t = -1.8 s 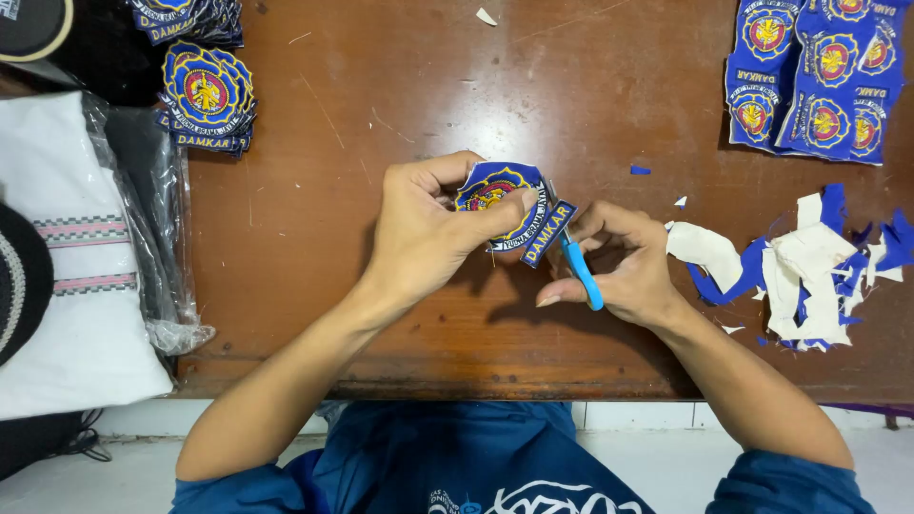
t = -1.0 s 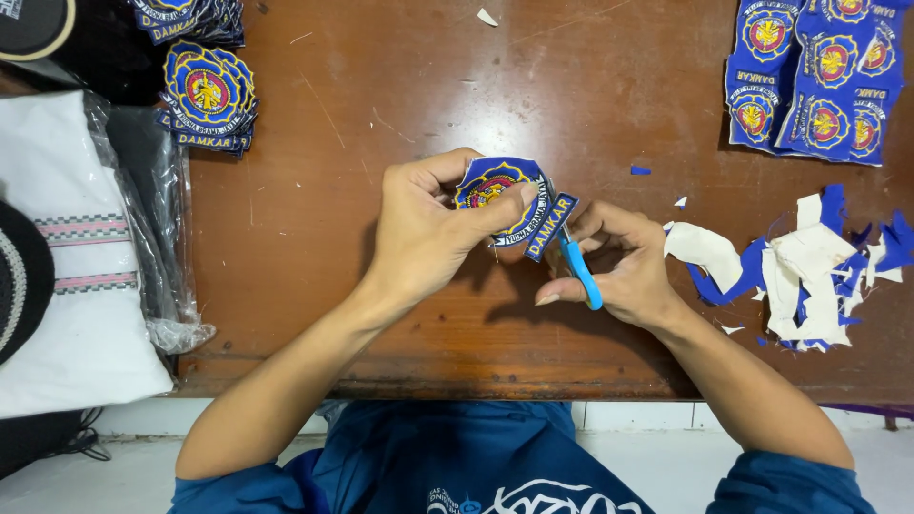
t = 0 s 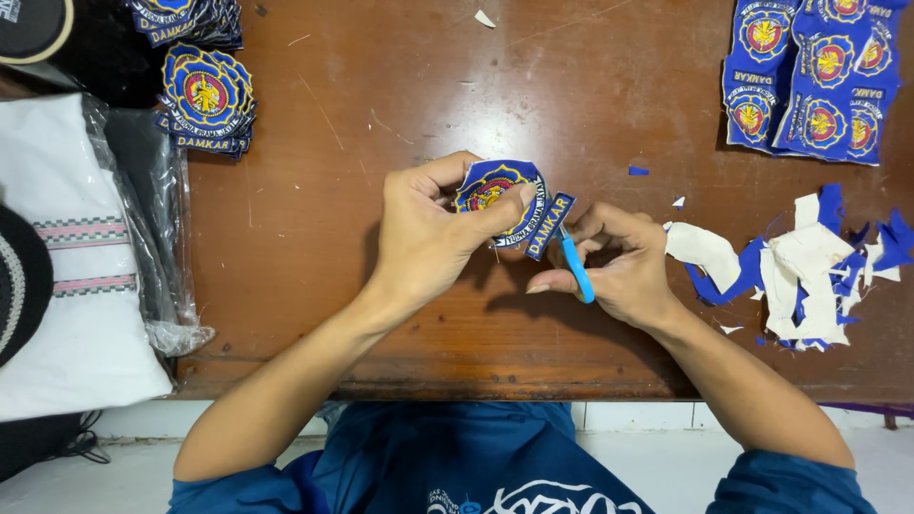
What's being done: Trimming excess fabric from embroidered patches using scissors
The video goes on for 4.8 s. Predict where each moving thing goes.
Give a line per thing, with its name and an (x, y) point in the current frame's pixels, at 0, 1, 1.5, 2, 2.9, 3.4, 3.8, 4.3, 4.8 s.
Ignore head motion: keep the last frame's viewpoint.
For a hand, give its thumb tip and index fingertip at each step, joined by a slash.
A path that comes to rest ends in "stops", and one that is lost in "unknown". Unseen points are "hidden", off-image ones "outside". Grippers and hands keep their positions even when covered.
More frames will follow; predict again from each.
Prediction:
embroidered DAMKAR patch: (511, 201) (508, 202) (507, 189) (510, 144) (498, 165) (503, 179) stops
blue-handled scissors: (566, 243) (572, 238) (569, 235) (589, 215) (562, 236) (559, 227) (563, 229) (572, 239) (567, 239)
left hand: (528, 195)/(515, 192) (530, 202)/(519, 189) (522, 186)/(516, 159) (500, 183)/(525, 172) (530, 189)/(490, 86) (525, 185)/(515, 167) (528, 184)/(516, 157) (527, 184)/(523, 127) (523, 186)/(511, 144)
right hand: (539, 283)/(567, 259) (547, 281)/(571, 248) (539, 281)/(561, 247) (550, 258)/(604, 234) (526, 283)/(583, 254) (522, 262)/(587, 250) (528, 272)/(586, 247) (555, 295)/(600, 261) (539, 288)/(591, 260)

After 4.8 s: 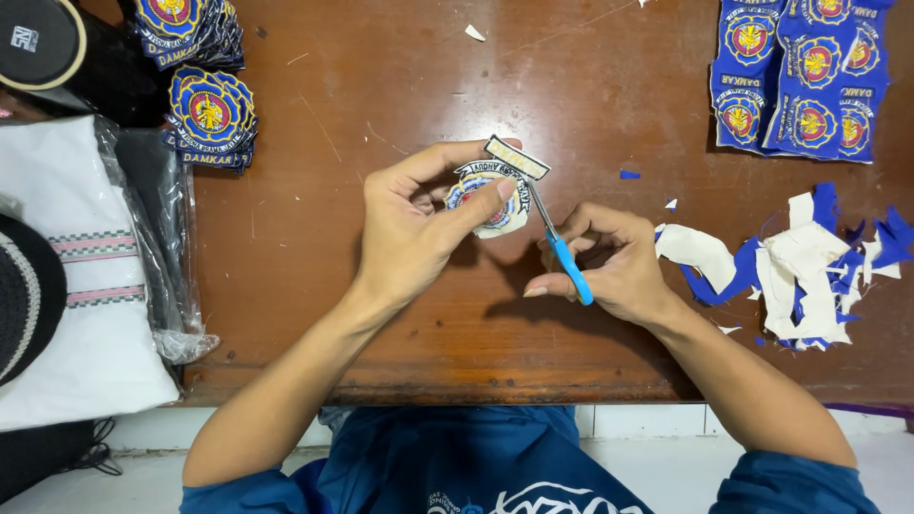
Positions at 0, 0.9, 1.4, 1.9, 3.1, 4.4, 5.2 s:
embroidered DAMKAR patch: (494, 190) (497, 194) (493, 190) (487, 185) (468, 185) (471, 187) (472, 191)
left hand: (509, 192)/(497, 152) (510, 191)/(497, 160) (506, 189)/(493, 155) (501, 179)/(493, 144) (493, 178)/(490, 126) (516, 198)/(499, 159) (519, 204)/(496, 163)
right hand: (531, 292)/(582, 263) (522, 286)/(571, 260) (522, 292)/(568, 259) (524, 294)/(579, 265) (532, 303)/(574, 271) (529, 297)/(567, 256) (529, 296)/(564, 256)

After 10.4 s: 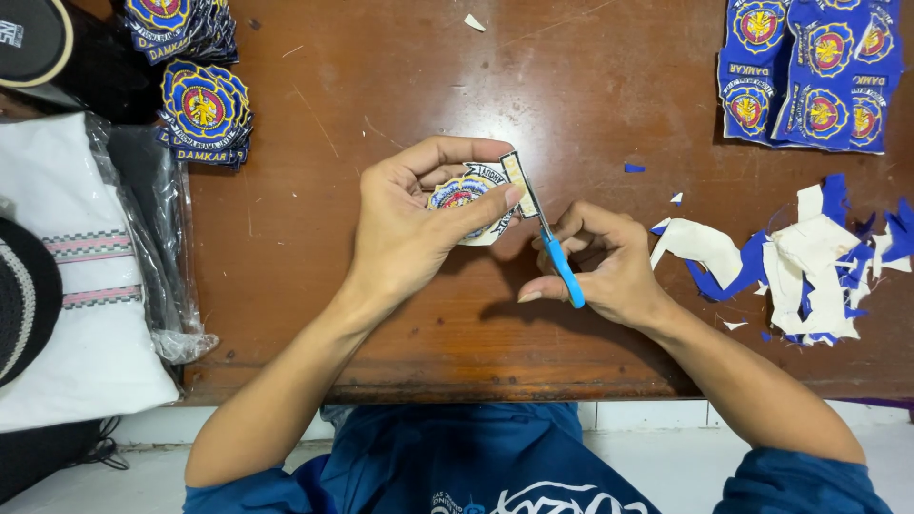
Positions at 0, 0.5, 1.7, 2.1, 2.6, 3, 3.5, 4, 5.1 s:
embroidered DAMKAR patch: (477, 198) (477, 198) (481, 203) (483, 204) (483, 204) (484, 204) (488, 206) (490, 208) (495, 214)

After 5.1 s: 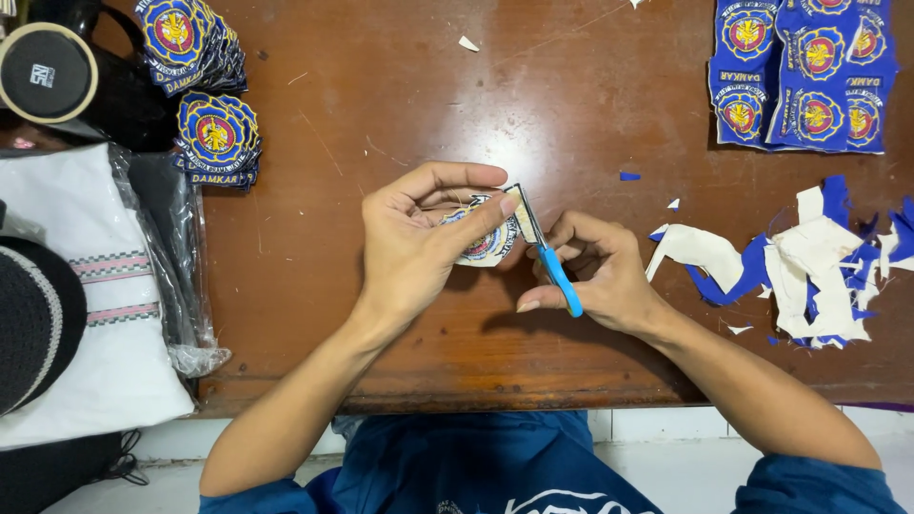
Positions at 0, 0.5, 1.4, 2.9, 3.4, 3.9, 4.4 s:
embroidered DAMKAR patch: (488, 226) (485, 225) (488, 226) (485, 226) (465, 248) (460, 252) (455, 254)
blue-handled scissors: (547, 253) (545, 251) (547, 251) (553, 242) (583, 260) (565, 268) (563, 272)
left hand: (512, 204)/(501, 179) (511, 201)/(497, 179) (510, 203)/(497, 181) (517, 208)/(501, 174) (508, 241)/(509, 207) (498, 250)/(501, 217) (491, 259)/(501, 222)
right hand: (522, 309)/(556, 270) (521, 307)/(558, 267) (521, 303)/(562, 268) (527, 293)/(573, 262) (589, 321)/(617, 273) (574, 332)/(597, 282) (569, 332)/(597, 285)

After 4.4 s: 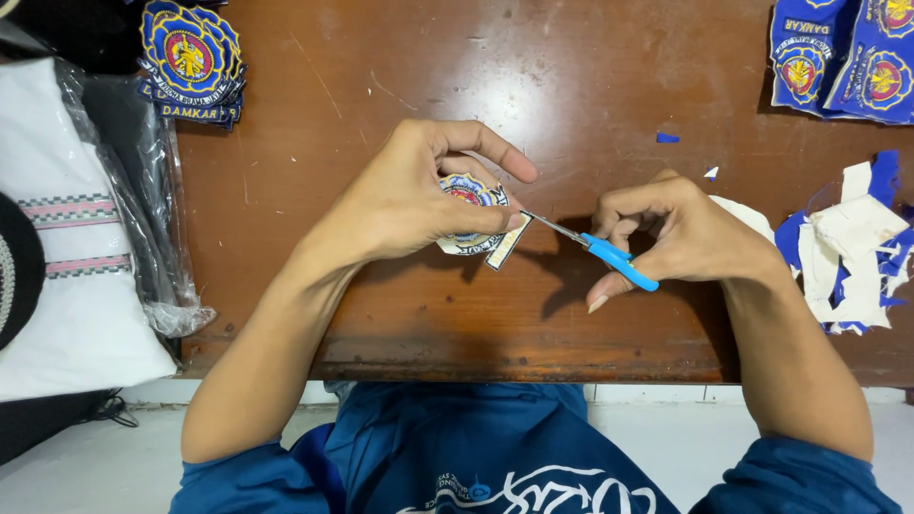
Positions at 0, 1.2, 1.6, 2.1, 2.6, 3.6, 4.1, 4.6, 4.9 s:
embroidered DAMKAR patch: (476, 217) (471, 216) (472, 211) (476, 173) (479, 171) (467, 135) (471, 140) (485, 120) (495, 117)
blue-handled scissors: (591, 243) (588, 241) (601, 232) (639, 154) (636, 152) (653, 118) (649, 127) (652, 113) (623, 154)
left hand: (518, 225)/(530, 182) (510, 221)/(524, 181) (517, 216)/(520, 177) (517, 151)/(515, 139) (528, 173)/(521, 97) (487, 99)/(485, 90) (496, 112)/(490, 97) (488, 129)/(500, 81) (491, 134)/(503, 88)
right hand: (592, 309)/(629, 259) (586, 303)/(632, 258) (600, 300)/(632, 251) (599, 200)/(683, 145) (613, 191)/(667, 205) (617, 164)/(649, 179) (633, 166)/(667, 167) (642, 163)/(660, 100) (608, 204)/(614, 155)

